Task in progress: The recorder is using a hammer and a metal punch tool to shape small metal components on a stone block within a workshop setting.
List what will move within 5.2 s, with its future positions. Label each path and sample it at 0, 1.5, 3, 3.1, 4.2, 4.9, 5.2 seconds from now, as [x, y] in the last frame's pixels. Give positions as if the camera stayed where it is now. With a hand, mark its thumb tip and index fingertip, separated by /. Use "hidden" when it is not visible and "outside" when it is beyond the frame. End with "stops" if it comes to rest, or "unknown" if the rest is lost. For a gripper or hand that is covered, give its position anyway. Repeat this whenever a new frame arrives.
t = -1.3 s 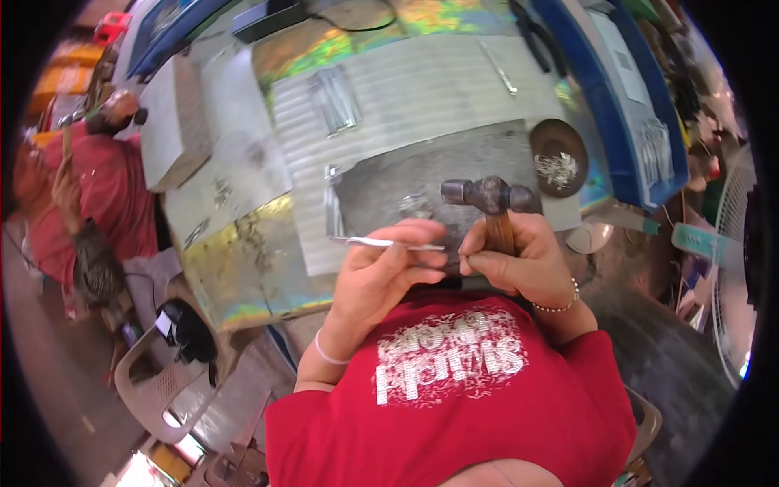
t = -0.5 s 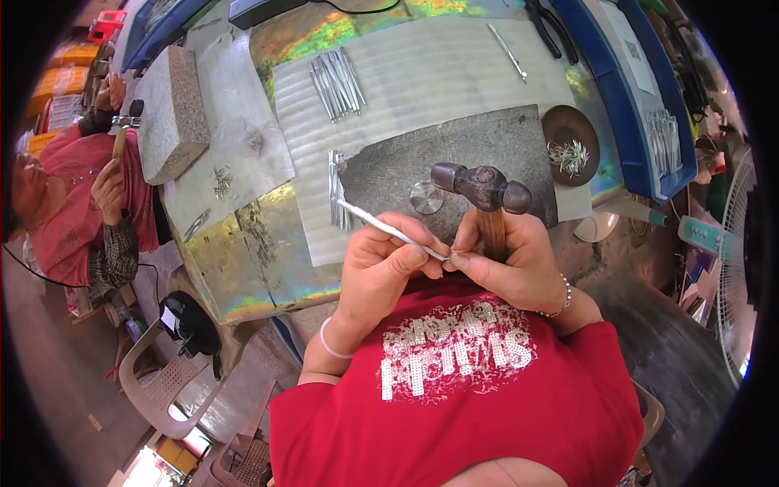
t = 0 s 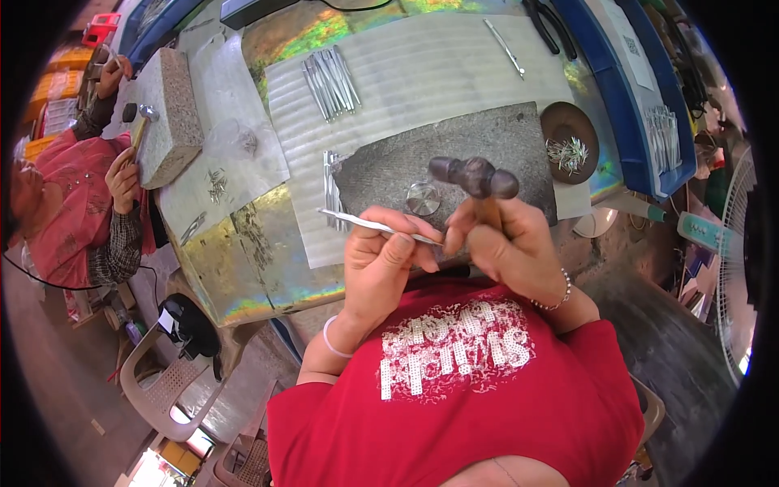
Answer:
ball-peen hammer with wooden handle: [483, 200] [499, 186] [484, 305] [487, 320] [498, 174] [485, 180] [485, 180]
slim silver metal strip: [381, 226] [413, 233] [432, 211] [430, 214] [335, 190] [344, 204] [359, 183]
left hand: [402, 237]/[405, 227] [408, 225]/[429, 204] [420, 218]/[434, 209] [416, 219]/[429, 210] [355, 198]/[380, 198] [366, 212]/[381, 199] [360, 190]/[386, 176]
right hand: [472, 231]/[458, 217] [481, 224]/[479, 181] [530, 302]/[515, 258] [535, 308]/[520, 265] [523, 205]/[518, 163] [502, 40]/[509, 35] [505, 37]/[508, 35]

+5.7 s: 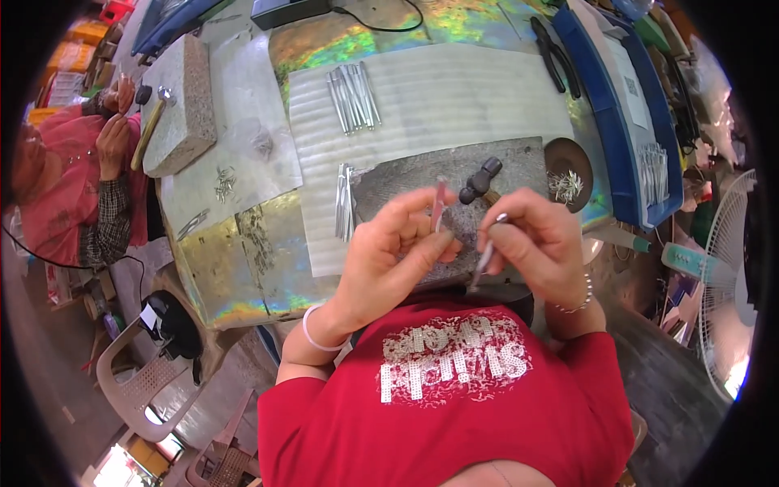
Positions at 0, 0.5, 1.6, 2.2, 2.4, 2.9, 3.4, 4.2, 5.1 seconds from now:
slim silver metal strip: [437, 212] [438, 223] [394, 289] [460, 268] [461, 268] [443, 287] [471, 262] [489, 264] [482, 260]
silver metal compass leg with pointed tip: [487, 253] [468, 249] [424, 293] [483, 267] [483, 262] [452, 278] [471, 264] [500, 263] [489, 262]
left hand: [443, 236]/[452, 203] [417, 210]/[426, 203] [392, 302]/[396, 280] [445, 288]/[451, 269] [448, 286]/[453, 270] [458, 268]/[454, 269] [488, 242]/[475, 248] [504, 255]/[486, 257] [492, 242]/[485, 249]
right hand: [496, 228]/[490, 225] [478, 228]/[477, 220] [443, 289]/[446, 278] [458, 280]/[464, 264] [458, 279]/[466, 266] [464, 242]/[472, 247] [487, 202]/[494, 216] [503, 214]/[509, 227] [490, 205]/[497, 218]

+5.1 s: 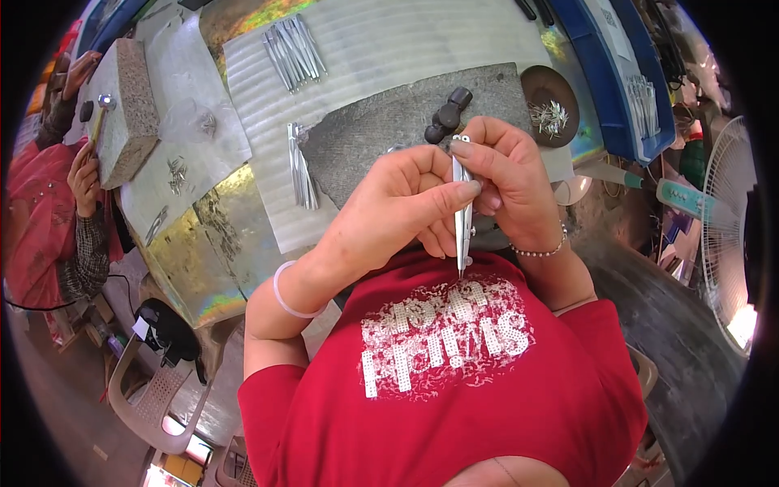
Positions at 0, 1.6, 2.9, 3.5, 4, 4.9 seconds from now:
ball-peen hammer with wooden handle: [460, 129] [473, 145] [473, 205] [509, 185] [501, 245] [506, 147]
slim silver metal strip: [461, 207] [348, 166] hidden [416, 188] [412, 183] [327, 181]
silver metal compass leg with pointed tip: [469, 209] [474, 14] stops
left hand: [470, 185]/[462, 193] [387, 173]/[384, 161] [400, 200]/[410, 178] [400, 194]/[414, 178] [400, 191]/[415, 176] [378, 192]/[388, 183]
right hand: [462, 141]/[473, 156] [499, 180]/[495, 136] [455, 236]/[444, 186] [500, 241]/[499, 174] [521, 271]/[515, 227] [521, 188]/[516, 131]

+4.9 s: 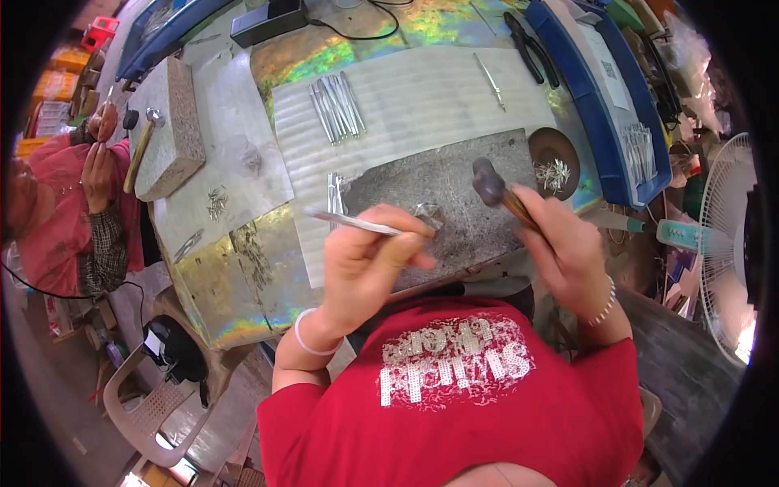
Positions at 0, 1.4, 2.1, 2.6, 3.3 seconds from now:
ball-peen hammer with wooden handle: [514, 205] [499, 181] stops
slim silver metal strip: [370, 226] [445, 279] [429, 268] [331, 180] hidden
left hand: [411, 238]/[419, 231] [444, 288]/[441, 272] [422, 268]/[428, 256] [308, 156]/[324, 150] [312, 147]/[302, 137]
right hand: [526, 238]/[522, 191] [444, 246]/[443, 240] [438, 233]/[441, 230] [462, 241]/[462, 203] [513, 202]/[516, 177]

